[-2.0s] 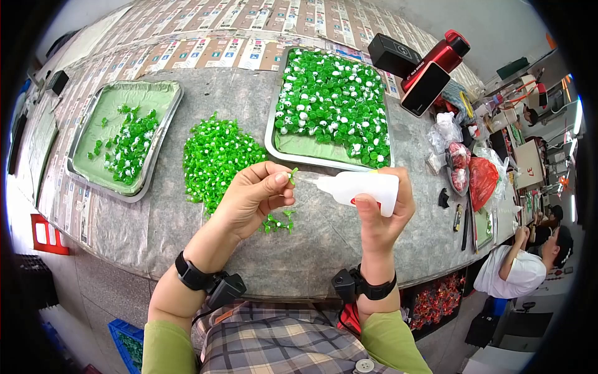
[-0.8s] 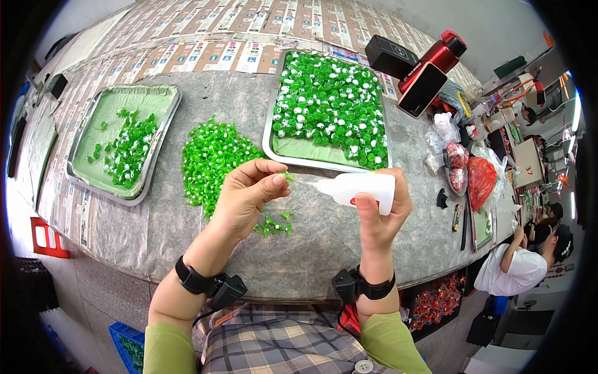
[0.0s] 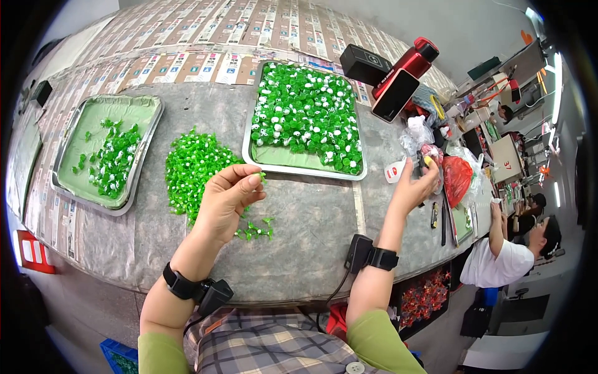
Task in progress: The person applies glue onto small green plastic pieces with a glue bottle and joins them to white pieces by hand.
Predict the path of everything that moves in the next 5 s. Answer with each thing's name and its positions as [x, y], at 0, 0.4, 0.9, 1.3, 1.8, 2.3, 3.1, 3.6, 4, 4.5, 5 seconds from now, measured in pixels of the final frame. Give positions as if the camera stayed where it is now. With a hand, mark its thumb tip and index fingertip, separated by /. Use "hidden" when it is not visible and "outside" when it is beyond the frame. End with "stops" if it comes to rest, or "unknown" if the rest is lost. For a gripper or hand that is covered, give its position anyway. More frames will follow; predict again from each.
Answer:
white glue bottle: [396, 171] [396, 171] [396, 171] [396, 171] [396, 171] [396, 171] [396, 171] [396, 171] [396, 171] [396, 171] [409, 166]
small green plastic piece: [262, 176] [265, 179] [279, 192] [271, 187] [272, 184] [273, 189] [275, 189] hidden hidden hidden hidden
small green plastic piece: hidden hidden hidden hidden hidden hidden hidden [269, 231] [285, 203] [258, 181] [262, 184]
left hand: [254, 177]/[256, 170] [256, 178]/[259, 172] [270, 189]/[273, 184] [262, 186]/[267, 181] [261, 183]/[264, 179] [270, 195]/[267, 191] [270, 195]/[268, 189] [114, 144]/[124, 134] [283, 212]/[289, 194] [258, 184]/[258, 180] [254, 181]/[257, 175]
right hand: [409, 160]/[427, 160] [332, 156]/[338, 146] [294, 182]/[290, 161] [287, 190]/[282, 178] [290, 189]/[288, 176] [287, 192]/[284, 180] [288, 189]/[279, 179] [268, 224]/[275, 209] [290, 201]/[284, 196] [406, 159]/[407, 160] [400, 162]/[406, 162]

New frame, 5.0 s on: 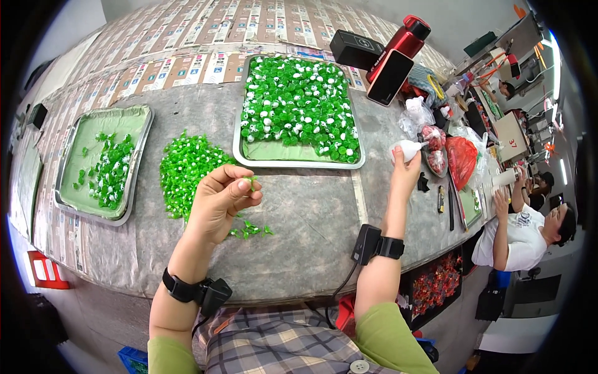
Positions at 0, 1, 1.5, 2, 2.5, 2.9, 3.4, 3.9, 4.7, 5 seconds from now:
white glue bottle: [406, 151] [317, 187] [322, 185] [328, 186] [320, 187] [392, 143] [392, 156] stops
small green plastic piece: [252, 182] [260, 183] [260, 182] [260, 183] [256, 180] [252, 179] [251, 175] [258, 181] [266, 187] [268, 189]
round white and green piece: hidden hidden hidden hidden hidden hidden hidden [310, 151] [277, 185] [274, 189]
left hand: [242, 180]/[246, 173] [252, 184]/[251, 183] [250, 182]/[252, 185] [251, 183]/[252, 179] unknown
right hand: [399, 147]/[405, 146] [318, 201]/[341, 177] [326, 196]/[344, 175] [333, 195]/[350, 177] [328, 193]/[343, 176] [389, 142]/[396, 137] [367, 143]/[373, 137] [309, 161]/[313, 149] [283, 193]/[282, 176] [279, 196]/[278, 180]

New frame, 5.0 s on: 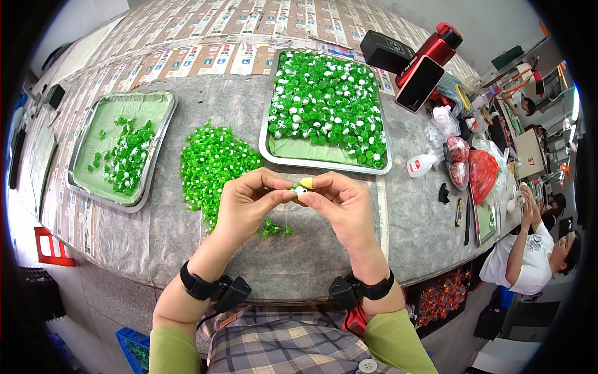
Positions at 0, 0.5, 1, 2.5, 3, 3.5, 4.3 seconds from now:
white glue bottle: [420, 165] [420, 165] [420, 165] [428, 159] [377, 189] [359, 195] [370, 193]
small green plastic piece: [294, 189] [297, 198] [274, 169] hidden hidden hidden hidden
round white and green piece: [301, 190] [303, 199] [281, 167] hidden hidden hidden hidden
left hand: [288, 193]/[287, 187] [292, 205]/[289, 197] [260, 171]/[258, 166] [276, 178]/[281, 172] [278, 180]/[281, 176] unknown
right hand: [306, 197]/[305, 180] [309, 200]/[301, 188] [307, 199]/[305, 187] [420, 156]/[425, 155] [370, 200]/[391, 176] [348, 206]/[373, 184] [362, 201]/[380, 181]

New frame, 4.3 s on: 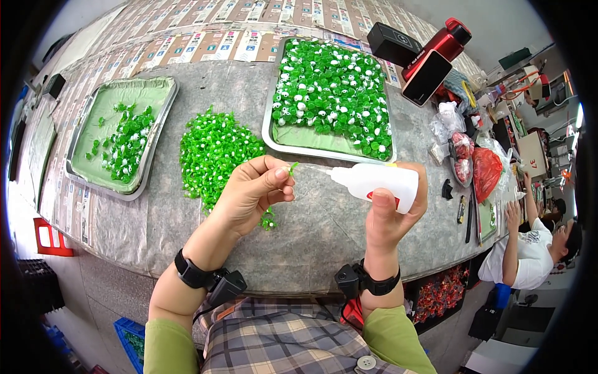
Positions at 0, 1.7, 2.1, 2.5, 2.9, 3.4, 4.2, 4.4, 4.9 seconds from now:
white glue bottle: [378, 184] [427, 160] stops
small green plastic piece: [292, 169] [284, 163] [289, 171] [296, 177] [294, 172] [293, 172] [297, 178] stops
round white and green piece: hidden [377, 147] [356, 150] [306, 182] [302, 175] [301, 174] [304, 179] stops
left hand: [282, 168]/[284, 171] [275, 164]/[278, 158] [281, 168]/[282, 163] [287, 175]/[290, 169] [285, 172]/[288, 166] [284, 172]/[286, 165] [292, 183]/[290, 176] [293, 189]/[291, 182] [294, 188]/[292, 181]
right hand: [370, 192]/[388, 172] [383, 149]/[389, 140] [358, 159]/[367, 141] [315, 184]/[317, 164] [311, 178]/[308, 165] [309, 179]/[308, 166] [312, 185]/[310, 170] [313, 186]/[307, 168] [311, 184]/[303, 172]

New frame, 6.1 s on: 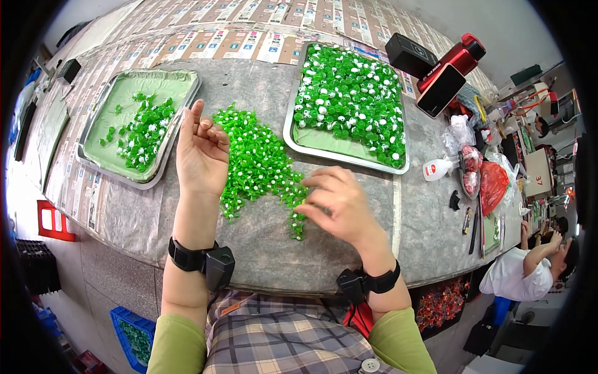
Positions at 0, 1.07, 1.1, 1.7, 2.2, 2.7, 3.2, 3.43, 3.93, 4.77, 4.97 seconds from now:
white glue bottle: [437, 169] [437, 169] [437, 169] [437, 169] [437, 169] [440, 159] [398, 187] [391, 191] [385, 190] [395, 190] [390, 191]
small green plastic piece: hidden [307, 245] [307, 244] [326, 177] [307, 164] [309, 167] [313, 174] [314, 174] [313, 174] stops
left hand: [186, 113]/[201, 105] [250, 126]/[270, 126] [251, 126]/[270, 126] [324, 191]/[326, 177] [301, 165]/[304, 159] [304, 169]/[306, 163] [306, 174]/[306, 171] [307, 174]/[307, 170] [307, 172]/[309, 171] [306, 172]/[306, 165] [305, 170]/[304, 163]
right hand: [304, 212]/[311, 204] [308, 247]/[312, 233] [306, 247]/[310, 233] [340, 181]/[336, 177] [461, 167]/[470, 167] [440, 154]/[443, 148] [397, 197]/[410, 179] [385, 203]/[402, 185] [379, 201]/[396, 181] [394, 198]/[407, 182] [387, 198]/[401, 182]

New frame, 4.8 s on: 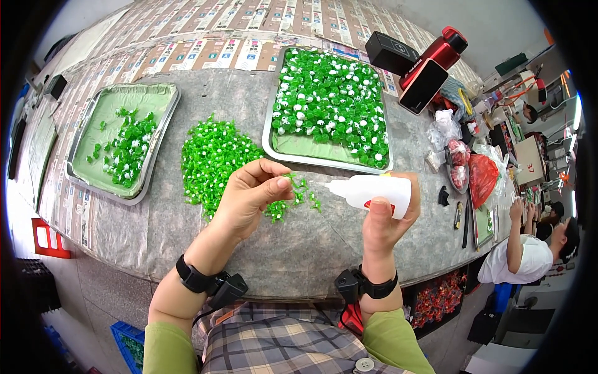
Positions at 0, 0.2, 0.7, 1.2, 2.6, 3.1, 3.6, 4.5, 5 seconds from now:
white glue bottle: [374, 194] [368, 194] [406, 168] [427, 166] stops
left hand: [283, 180]/[283, 173] [282, 178]/[282, 170] [281, 176]/[281, 169] [275, 173]/[275, 167] [282, 178]/[285, 173] [282, 177]/[284, 172] [291, 186]/[290, 181] [283, 179]/[281, 174] [154, 128]/[170, 114]
right hand: [372, 202]/[386, 184] [365, 203]/[380, 184] [408, 170]/[413, 162] [425, 163]/[437, 160] [308, 185]/[306, 168] [309, 187]/[310, 171] [308, 187]/[307, 173] [315, 179]/[310, 169] [310, 200]/[313, 187]

